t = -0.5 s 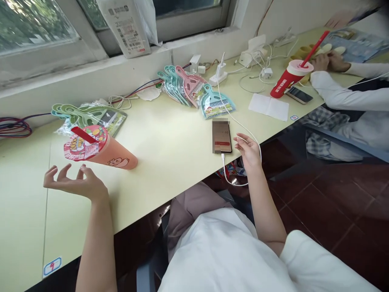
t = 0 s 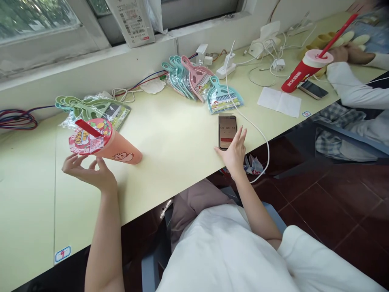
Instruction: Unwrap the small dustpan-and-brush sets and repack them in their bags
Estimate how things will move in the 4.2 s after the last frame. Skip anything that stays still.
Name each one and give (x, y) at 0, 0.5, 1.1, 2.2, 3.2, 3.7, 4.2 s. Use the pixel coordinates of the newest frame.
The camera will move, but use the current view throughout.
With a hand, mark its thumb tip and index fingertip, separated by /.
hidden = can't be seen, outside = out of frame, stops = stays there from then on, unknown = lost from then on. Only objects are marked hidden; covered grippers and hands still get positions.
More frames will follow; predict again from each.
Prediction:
black smartphone: (228, 132) (247, 126) (263, 118) stops
small teal dustpan: (222, 97) (222, 97) (231, 91) (158, 152) (153, 154) (157, 149) (159, 144)
small teal hand brush: (221, 94) (221, 94) (229, 88) (157, 149) (152, 151) (156, 146) (158, 141)
colorful printed label card: (225, 105) (225, 105) (237, 97) (152, 165) (156, 165) (160, 159) (159, 154)
clear plastic bag: (223, 98) (223, 98) (233, 91) (158, 155) (155, 157) (159, 151) (160, 147)
left hand: (99, 162)/(78, 158) (99, 165)/(73, 162) (106, 164)/(85, 166) (111, 146)/(63, 151) (139, 155)/(126, 149) (145, 152)/(133, 144) (151, 142)/(140, 134)
right hand: (213, 145)/(242, 125) (241, 140)/(265, 114) (222, 117)/(225, 103) (155, 174)/(137, 178) (278, 119)/(292, 108) (264, 131)/(291, 104) (256, 122)/(281, 98)

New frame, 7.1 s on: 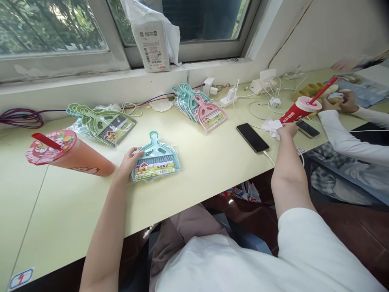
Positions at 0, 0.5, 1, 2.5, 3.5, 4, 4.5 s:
white paper tissue: hidden (259, 118) (270, 99) (188, 141) hidden hidden hidden

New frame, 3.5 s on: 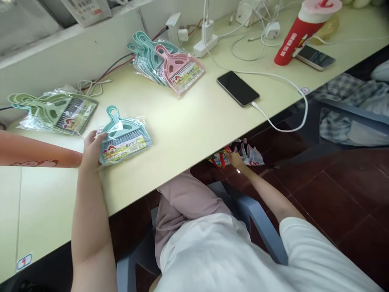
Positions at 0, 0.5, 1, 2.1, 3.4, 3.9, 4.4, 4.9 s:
small teal dustpan: (123, 137) (122, 144) (125, 137) (108, 118) (128, 100) (122, 118) (135, 133) (140, 136)
small teal hand brush: (121, 133) (122, 141) (123, 134) (103, 117) (124, 99) (118, 118) (132, 131) (137, 133)
colorful printed label card: (124, 148) (124, 157) (130, 147) (125, 120) (146, 100) (143, 116) (156, 103) (162, 112)
clear plastic bag: (124, 140) (122, 132) (96, 137) (48, 143) (37, 157) (34, 159) (17, 158) (17, 158)
left hand: (108, 134)/(106, 132) (107, 134)/(105, 134) (106, 132)/(106, 133) (97, 128)/(94, 124) (107, 125)/(128, 130) (105, 126)/(106, 121) (109, 128)/(90, 120) (118, 132)/(92, 118)

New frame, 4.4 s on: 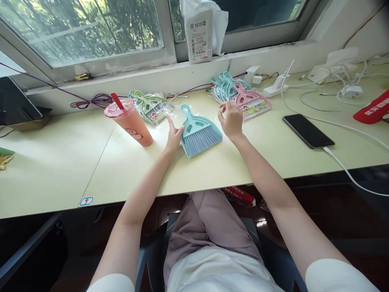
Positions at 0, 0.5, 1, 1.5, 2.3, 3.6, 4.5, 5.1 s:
small teal dustpan: (199, 134) (206, 137) (195, 132) (187, 145) (190, 145) (211, 150) (200, 140) (191, 131)
small teal hand brush: (197, 131) (202, 134) (214, 135) (224, 135) (223, 135) (209, 147) (198, 137) (189, 130)
colorful printed label card: (226, 116) (228, 125) (228, 125) (228, 125) (228, 125) (228, 125) (226, 125) (226, 130)
left hand: (187, 123)/(172, 114) (195, 128)/(178, 113) (184, 126)/(180, 113) (178, 131)/(180, 132) (179, 134)/(174, 139) (201, 139)/(196, 141) (188, 129)/(186, 130) (179, 125)/(179, 126)
right hand: (217, 111)/(217, 108) (198, 129)/(203, 130) unknown

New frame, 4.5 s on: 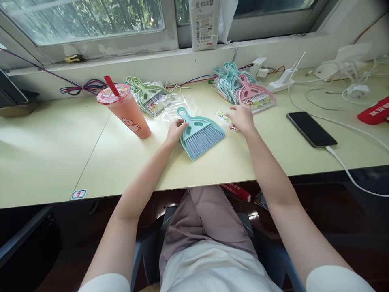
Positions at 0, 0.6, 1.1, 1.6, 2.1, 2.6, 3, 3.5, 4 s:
small teal dustpan: (200, 135) (191, 125) (192, 119) (194, 119) (197, 117) (199, 115) (194, 115) (194, 115) (212, 109)
small teal hand brush: (198, 132) (189, 123) (189, 117) (190, 117) (194, 116) (196, 113) (191, 113) (191, 113) (209, 107)
colorful printed label card: (227, 120) (228, 125) (203, 125) (202, 122) (206, 120) (208, 119) (204, 118) (204, 118) (222, 108)
left hand: (188, 123)/(187, 124) (179, 119)/(179, 120) (187, 118)/(179, 115) (191, 120)/(182, 115) (202, 130)/(189, 114) (202, 128)/(189, 112) (199, 128)/(180, 111) (201, 130)/(182, 109) (191, 127)/(189, 120)
right hand: (222, 113)/(227, 110) (222, 124)/(226, 120) (196, 127)/(205, 121) (198, 123)/(212, 102) (202, 116)/(213, 107) (204, 113)/(214, 105) (204, 113)/(207, 107) (206, 119)/(208, 108) (224, 112)/(227, 99)

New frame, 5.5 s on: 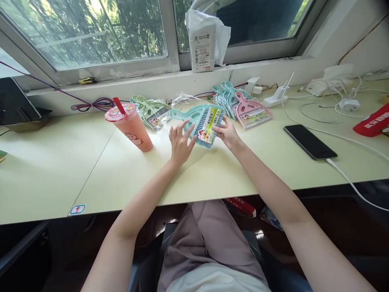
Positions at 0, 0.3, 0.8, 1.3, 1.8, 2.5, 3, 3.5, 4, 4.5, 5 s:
small teal dustpan: (199, 123) (197, 122) (197, 122) (196, 125) (199, 127) (195, 124) (204, 117) (198, 121) (197, 122) (196, 120) (197, 118)
small teal hand brush: (197, 122) (194, 121) (194, 120) (193, 123) (197, 125) (193, 122) (201, 114) (195, 119) (194, 120) (193, 118) (194, 116)
colorful printed label card: (210, 126) (208, 127) (208, 125) (206, 130) (209, 137) (205, 132) (212, 125) (208, 131) (208, 131) (207, 129) (206, 125)
clear plastic bag: (184, 109) (180, 109) (187, 113) (188, 117) (195, 120) (193, 120) (199, 123) (198, 127) (198, 127) (197, 123) (199, 122)
left hand: (196, 135)/(195, 125) (168, 120)/(166, 119) (191, 129)/(191, 126) (200, 139)/(181, 127) (205, 140)/(184, 124) (200, 137)/(177, 121) (205, 137)/(206, 135) (196, 138)/(192, 131) (197, 137)/(191, 130) (197, 137)/(188, 126) (201, 138)/(190, 128)
right hand: (212, 127)/(217, 117) (208, 127)/(212, 121) (206, 127)/(211, 121) (206, 130)/(210, 124) (214, 122)/(214, 127) (205, 130)/(208, 126) (211, 125)/(217, 118) (211, 131)/(215, 124) (211, 129)/(212, 122) (206, 136)/(210, 125) (201, 135)/(210, 124)

